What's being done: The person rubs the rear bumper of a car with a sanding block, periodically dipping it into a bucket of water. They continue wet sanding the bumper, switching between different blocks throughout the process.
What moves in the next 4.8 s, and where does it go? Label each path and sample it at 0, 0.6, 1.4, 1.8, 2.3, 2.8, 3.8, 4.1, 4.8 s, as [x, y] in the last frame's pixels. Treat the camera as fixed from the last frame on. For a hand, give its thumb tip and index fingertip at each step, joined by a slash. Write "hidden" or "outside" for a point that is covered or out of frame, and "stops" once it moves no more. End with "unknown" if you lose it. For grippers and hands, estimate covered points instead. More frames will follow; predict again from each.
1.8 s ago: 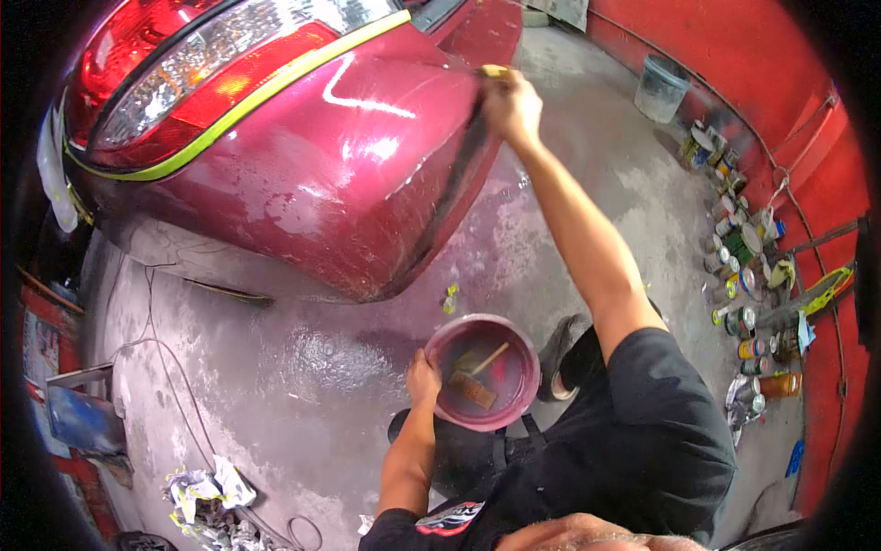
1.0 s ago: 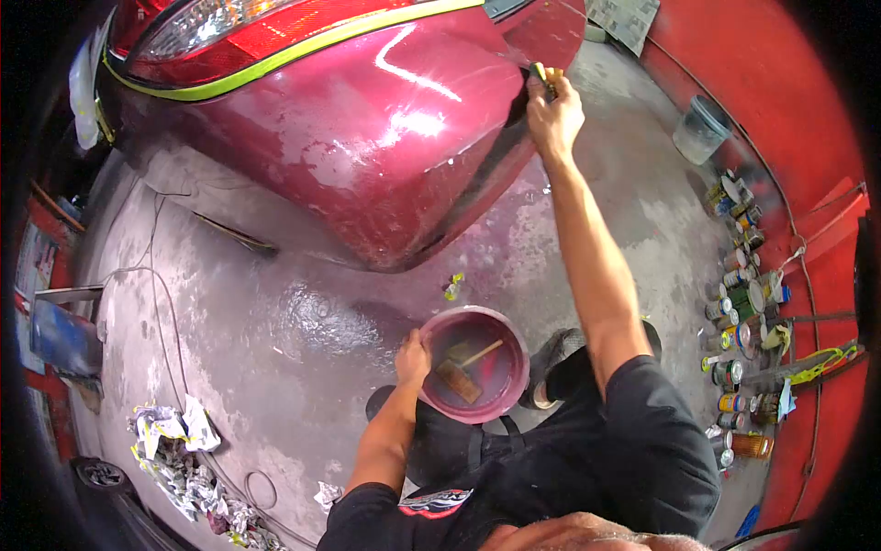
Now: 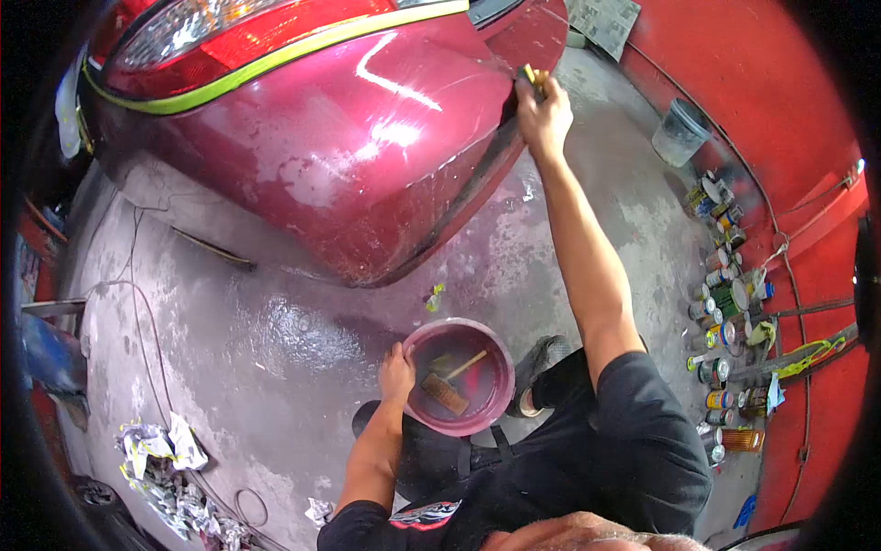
yellow sanding block with sandpaper: [531, 81] [451, 105] [422, 355] [463, 295] [380, 157] [390, 94] [480, 127] [492, 91] [541, 82]
left hand: [410, 344]/[400, 347] [410, 345]/[399, 346] [415, 403]/[376, 307] [501, 297]/[416, 252] [374, 185]/[393, 134] [371, 119]/[406, 76] [474, 137]/[487, 121] [485, 110]/[496, 89] [538, 94]/[550, 93]
right hand: [518, 80]/[532, 74] [447, 122]/[460, 105] [391, 313]/[370, 334] [415, 303]/[412, 301] [415, 350]/[404, 337] [411, 349]/[404, 338] [411, 345]/[405, 338] [414, 347]/[409, 341] [404, 350]/[398, 344]

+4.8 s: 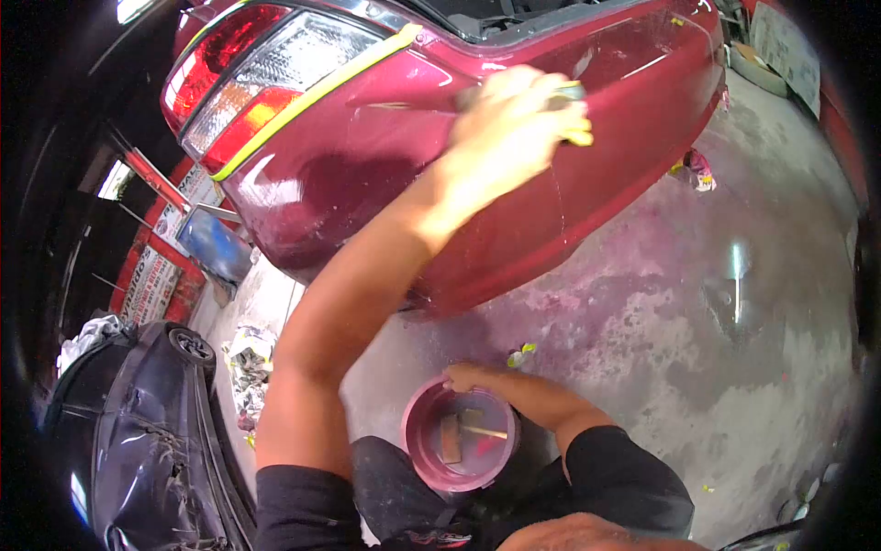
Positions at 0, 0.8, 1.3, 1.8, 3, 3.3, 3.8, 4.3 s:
yellow sanding block with sandpaper: [553, 109] [370, 116] [431, 158] [498, 136] [310, 226] [239, 195] [263, 230] [227, 196]
left hand: [550, 129]/[576, 125] [380, 135]/[396, 112] [420, 174]/[438, 148] [510, 148]/[501, 119] [316, 236]/[309, 213] [260, 199]/[248, 184] [275, 223]/[262, 213] [243, 183]/[232, 183]

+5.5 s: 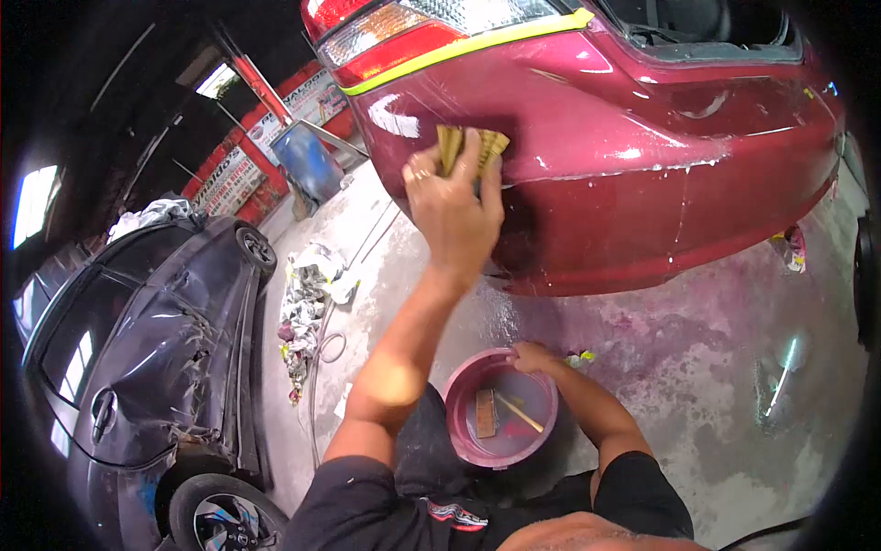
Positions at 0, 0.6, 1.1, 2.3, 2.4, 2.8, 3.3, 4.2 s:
yellow sanding block with sandpaper: [469, 149] [480, 96] [487, 116] [547, 109] [544, 160] [570, 140] [679, 136] [445, 166]
left hand: [495, 145]/[476, 125] [503, 106]/[486, 81] [477, 131]/[501, 106] [542, 124]/[560, 110] [532, 167]/[556, 152] [559, 148]/[583, 142] [676, 156]/[697, 140] [472, 173]/[478, 149]

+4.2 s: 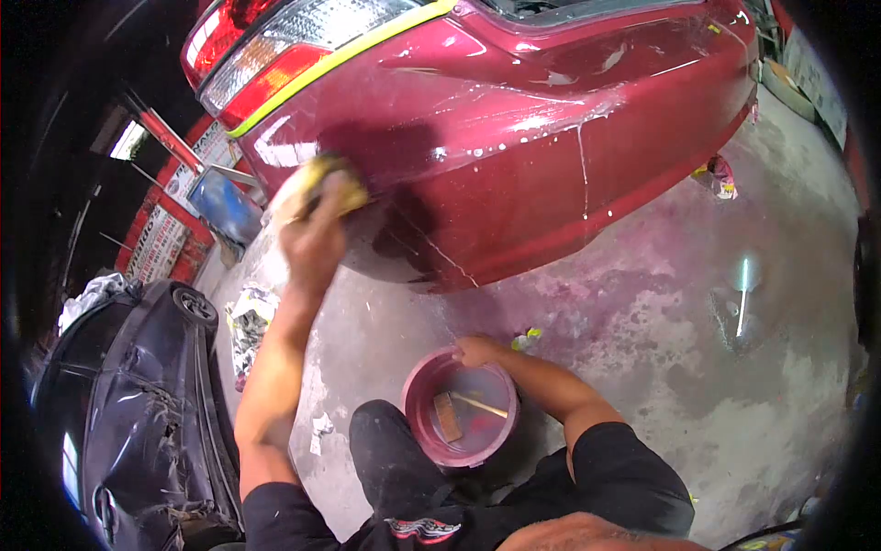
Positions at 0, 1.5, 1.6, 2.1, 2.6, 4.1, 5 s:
yellow sanding block with sandpaper: [325, 189] [346, 121] [311, 169] [436, 376] [463, 363] [351, 55] [335, 69]
pink plastic water bucket: [460, 406] [460, 405] [461, 406] [459, 407] [459, 407] [435, 401] [437, 401]
left hand: [354, 188]/[353, 164] [352, 137]/[357, 112] [321, 180]/[316, 158] [422, 357]/[419, 350] [459, 358]/[453, 357] [433, 351]/[442, 340] [435, 348]/[446, 338]
right hand: [452, 354]/[457, 346] [451, 358]/[457, 349] [450, 356]/[456, 348] [419, 340]/[416, 331] [449, 375]/[458, 360] [337, 75]/[369, 53] [331, 88]/[346, 83]

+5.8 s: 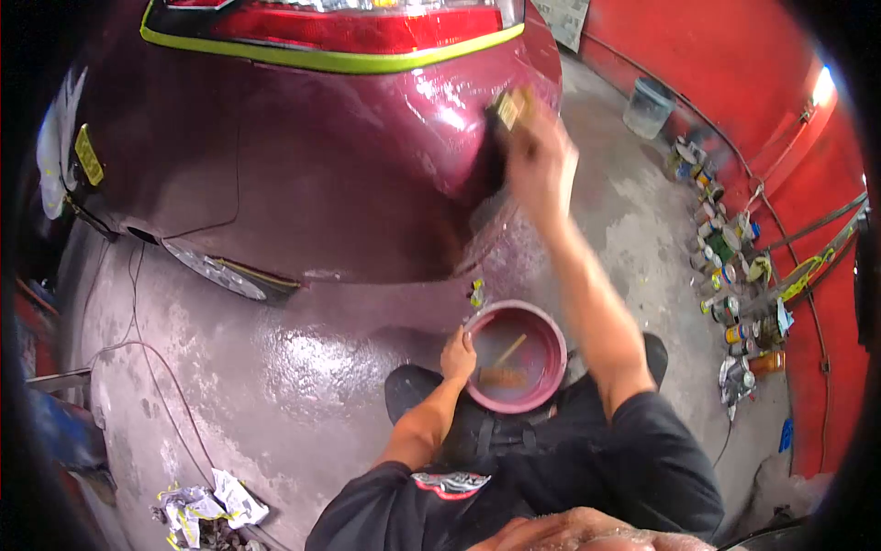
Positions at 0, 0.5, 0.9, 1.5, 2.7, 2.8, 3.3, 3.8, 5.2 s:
yellow sanding block with sandpaper: [511, 110] [488, 186] [486, 156] [471, 199] [550, 134] [525, 167] [508, 162] [507, 89] [452, 72]
right hand: [511, 125]/[516, 97] [480, 201]/[487, 171] [478, 176]/[484, 145] [464, 208]/[463, 189] [540, 145]/[549, 134] [514, 180]/[525, 164] [501, 178]/[517, 155] [502, 107]/[515, 78] [448, 99]/[452, 66]

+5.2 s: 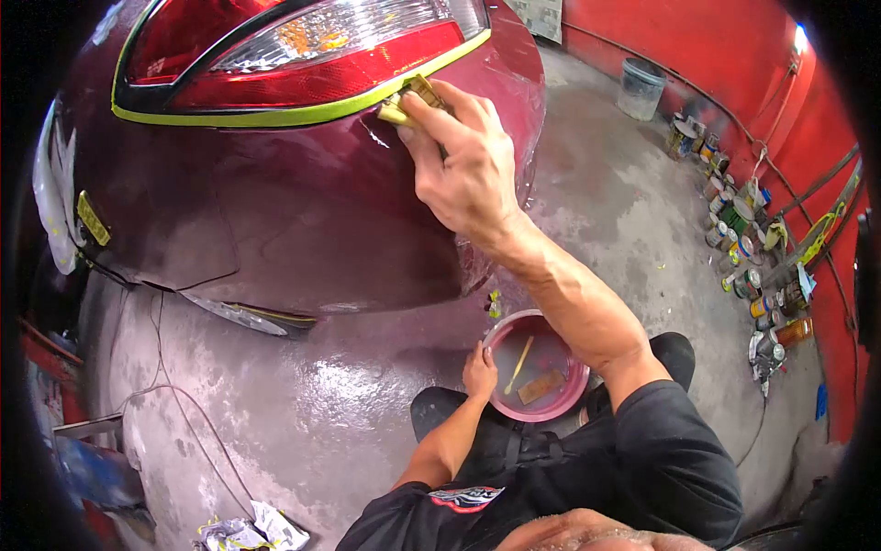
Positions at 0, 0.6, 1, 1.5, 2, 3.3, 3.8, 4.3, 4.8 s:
yellow sanding block with sandpaper: [410, 102] [478, 62] [411, 102] [396, 135] [488, 61] [426, 95] [441, 156] [514, 69] [519, 83]
right hand: [412, 130]/[409, 95] [475, 79]/[473, 64] [411, 122]/[414, 93] [413, 142]/[406, 113] [487, 71]/[486, 66] [432, 113]/[430, 98] [463, 168]/[454, 144] [517, 76]/[513, 72] [522, 95]/[521, 84]

